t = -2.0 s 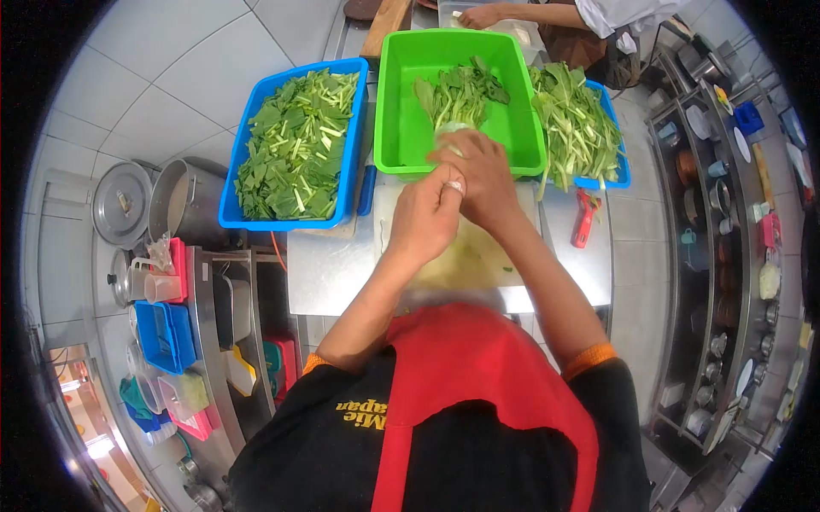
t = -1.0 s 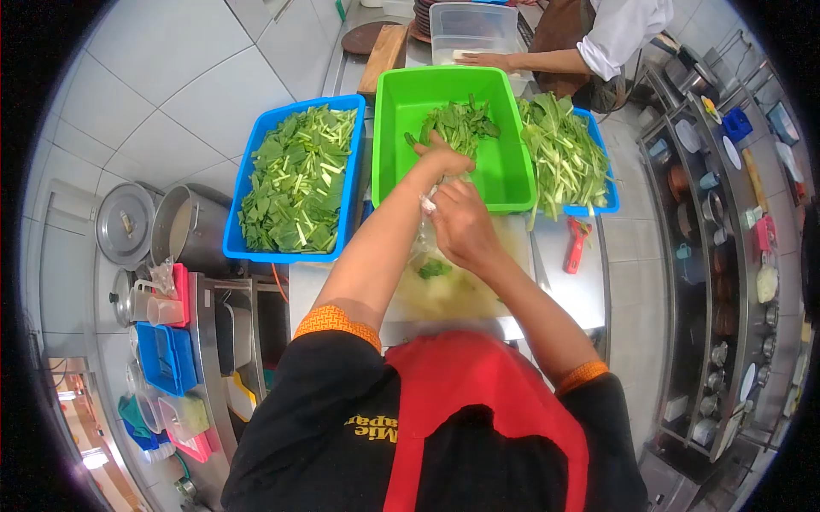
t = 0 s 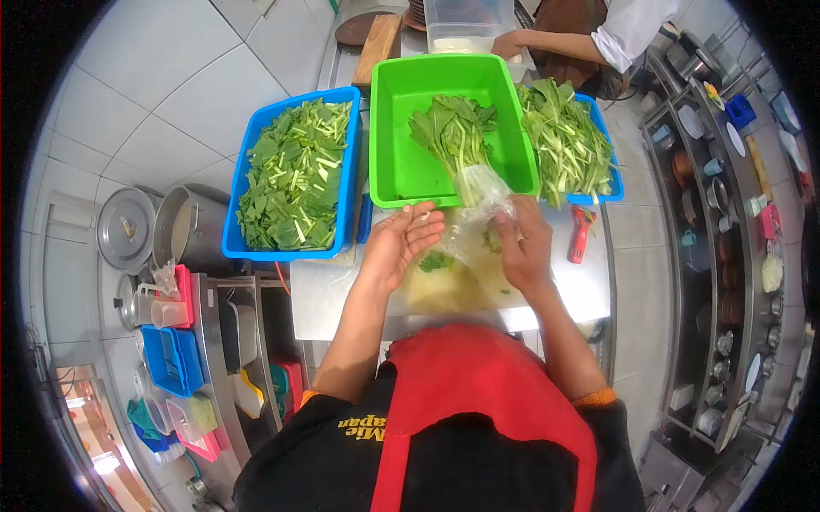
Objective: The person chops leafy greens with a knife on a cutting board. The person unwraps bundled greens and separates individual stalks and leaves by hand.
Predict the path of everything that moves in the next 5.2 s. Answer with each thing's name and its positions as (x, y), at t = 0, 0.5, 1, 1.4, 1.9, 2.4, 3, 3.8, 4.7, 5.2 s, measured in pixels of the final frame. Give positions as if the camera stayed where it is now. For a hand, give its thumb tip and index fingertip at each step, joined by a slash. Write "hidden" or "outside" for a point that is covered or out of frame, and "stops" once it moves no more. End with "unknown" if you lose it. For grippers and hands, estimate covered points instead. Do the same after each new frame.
clear plastic bag: (477, 205) (472, 204) (481, 215) (462, 189) (460, 195) (516, 264) (704, 320) hidden hidden hidden
large bunch of leafy greens: (459, 143) (459, 143) (459, 143) (458, 144) (467, 146) (454, 148) (438, 139) (449, 150) (439, 108) (412, 127)
left hand: (410, 201)/(431, 203) (444, 245)/(453, 232) (462, 302)/(471, 293) (436, 140)/(420, 138) (471, 132)/(476, 144) (459, 118)/(465, 128) (439, 123)/(442, 135) (443, 138)/(456, 158) (432, 129)/(451, 120) (421, 156)/(418, 148)
right hand: (501, 210)/(503, 205) (475, 262)/(475, 252) (617, 306)/(627, 295) (489, 218)/(494, 198) (434, 272)/(433, 265) (567, 388)/(563, 400) (718, 323)/(722, 312) (622, 256)/(625, 247) (463, 175)/(482, 130) (454, 187)/(457, 156)

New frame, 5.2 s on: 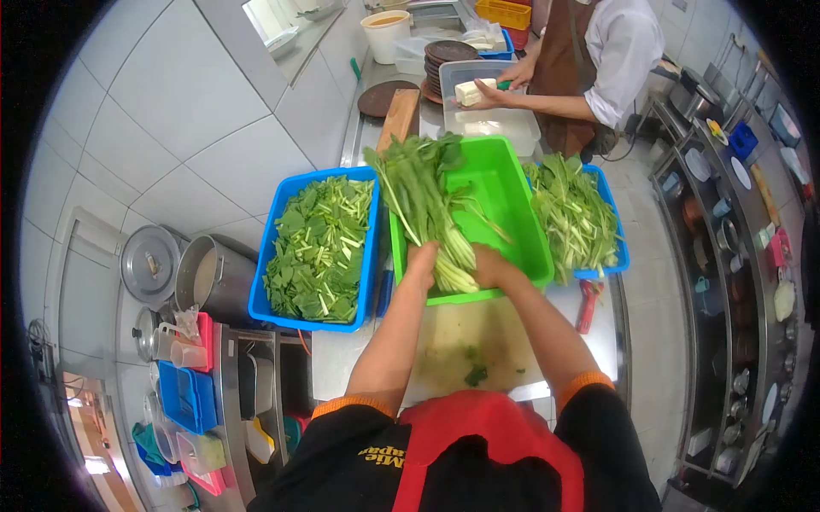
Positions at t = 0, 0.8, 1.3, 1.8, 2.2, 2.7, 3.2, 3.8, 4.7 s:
large bunch of leafy greens: (429, 211) (432, 209) (440, 236) (449, 240) stops
single leafy green plant: hidden hidden hidden (475, 300) (471, 295) (436, 308) (435, 326) (381, 333) (327, 352)
thin stalk with leaf: hidden hidden hidden hidden hidden (501, 351) (494, 352) (445, 343) (391, 353)
left hand: (437, 237)/(435, 229) (439, 238)/(447, 237) (463, 279)/(472, 274) (509, 335)/(521, 313) (503, 336)/(512, 319) (463, 311)/(465, 296) (436, 297)/(442, 307) (391, 328)/(396, 316) (324, 347)/(331, 336)
right hand: (468, 267)/(471, 236) (452, 269)/(457, 240) (501, 286)/(494, 278) (523, 364)/(518, 355) (523, 364)/(520, 360) (543, 375)/(536, 385) (631, 369)/(615, 389) (525, 364)/(525, 356) (475, 367)/(468, 361)

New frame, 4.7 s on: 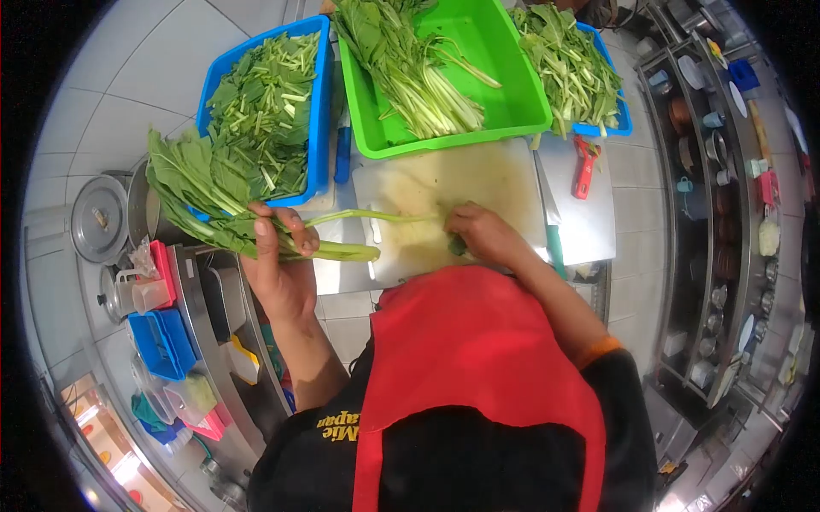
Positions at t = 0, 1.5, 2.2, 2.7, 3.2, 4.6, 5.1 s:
single leafy green plant: (263, 230) (334, 204) (272, 236) (281, 241) (286, 241) (362, 192) (386, 205)
thin stalk with leaf: (352, 214) (450, 224) (398, 218) (388, 228) (414, 224) (444, 219) (444, 219)
left hand: (256, 223)/(265, 206) (379, 213)/(369, 147) (267, 217)/(247, 184) (271, 213)/(258, 201) (249, 222)/(244, 197) (389, 189)/(407, 201) (415, 198)/(429, 185)
right hand: (461, 232)/(452, 224) (527, 262)/(513, 253) (508, 220)/(497, 225) (478, 238)/(479, 246) (456, 235)/(457, 199) (454, 302)/(452, 304) (487, 214)/(483, 204)

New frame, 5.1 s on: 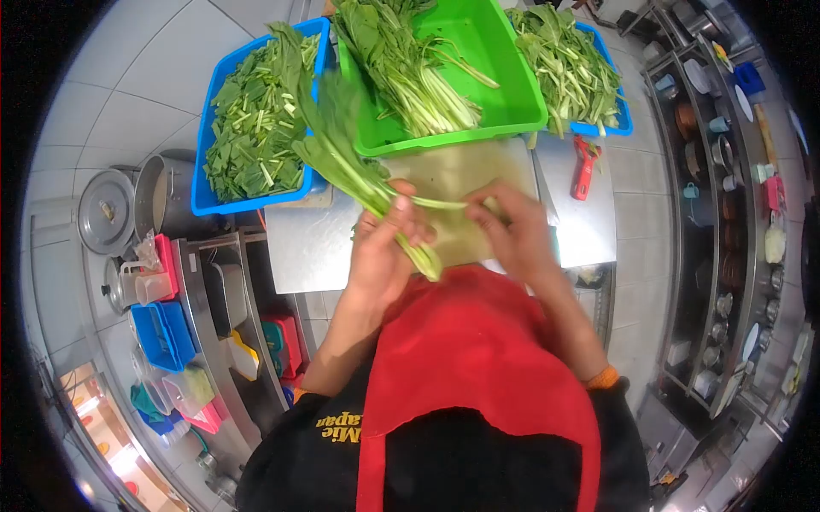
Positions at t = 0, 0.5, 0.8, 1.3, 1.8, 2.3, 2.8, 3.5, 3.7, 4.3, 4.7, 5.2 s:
single leafy green plant: (372, 198) (239, 239) (262, 252) (374, 208) (374, 215) (326, 253) (289, 226) (464, 200) (498, 197) (461, 147) (484, 172) (511, 174)
thin stalk with leaf: (423, 201) (428, 212) (399, 216) hidden hidden hidden hidden hidden hidden hidden hidden hidden
left hand: (400, 191)/(415, 180) (239, 232)/(245, 204) (265, 258)/(264, 195) (396, 208)/(407, 145) (435, 221)/(437, 194) (318, 244)/(336, 218) (330, 251)/(336, 231) (460, 245)/(463, 254) (496, 254)/(489, 268) (480, 213)/(478, 214) (492, 226)/(485, 237) (500, 243)/(499, 251)
right hand: (474, 210)/(470, 199) (511, 199)/(507, 191) (632, 231)/(635, 228) (467, 244)/(464, 217) (481, 220)/(480, 210) (432, 197)/(443, 227) (379, 269)/(378, 275) (488, 215)/(483, 221) (633, 201)/(619, 201) (531, 206)/(534, 175) (494, 226)/(510, 220) (622, 241)/(629, 231)

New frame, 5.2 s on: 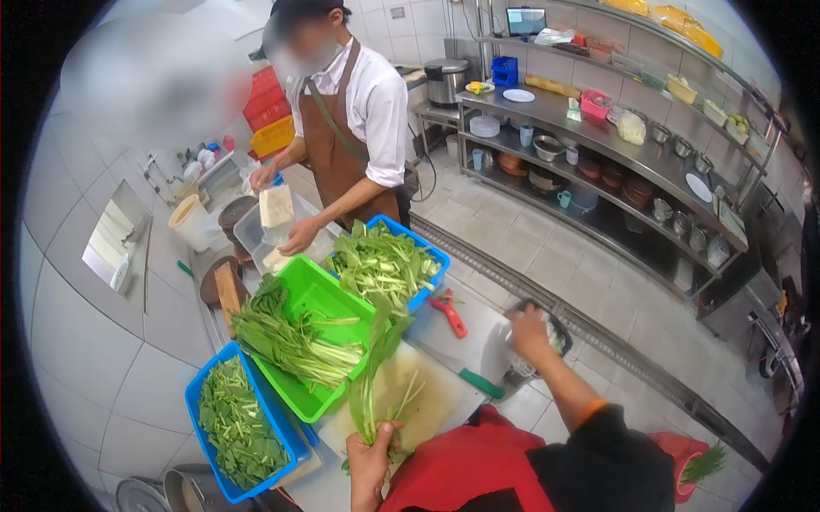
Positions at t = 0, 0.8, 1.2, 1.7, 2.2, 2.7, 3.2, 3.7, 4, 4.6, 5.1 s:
single leafy green plant: (366, 384) (270, 465) (282, 458) (298, 452) (298, 453) (291, 474) outside outside outside outside (449, 496)
left hand: (390, 421)/(399, 424) (276, 465)/(283, 457) (287, 458)/(276, 442) (276, 445)/(264, 425) (263, 448)/(249, 430) outside/(286, 498) outside outside outside outside outside
right hand: (510, 325)/(507, 315) (409, 398)/(403, 396) (420, 394)/(412, 389) (377, 433)/(374, 429) (403, 427)/(399, 426) (406, 439)/(399, 439) outside outside outside (398, 448)/(385, 447) (440, 455)/(426, 441)

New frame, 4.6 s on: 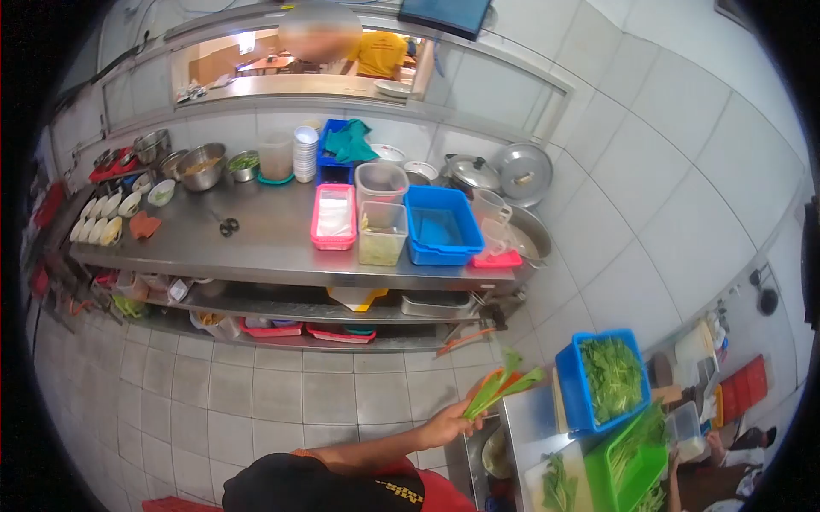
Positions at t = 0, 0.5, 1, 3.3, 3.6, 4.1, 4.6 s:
single leafy green plant: (489, 394) outside outside hidden outside outside outside
left hand: (477, 416)/(489, 405) outside outside unknown
right hand: outside/(595, 510) outside outside unknown

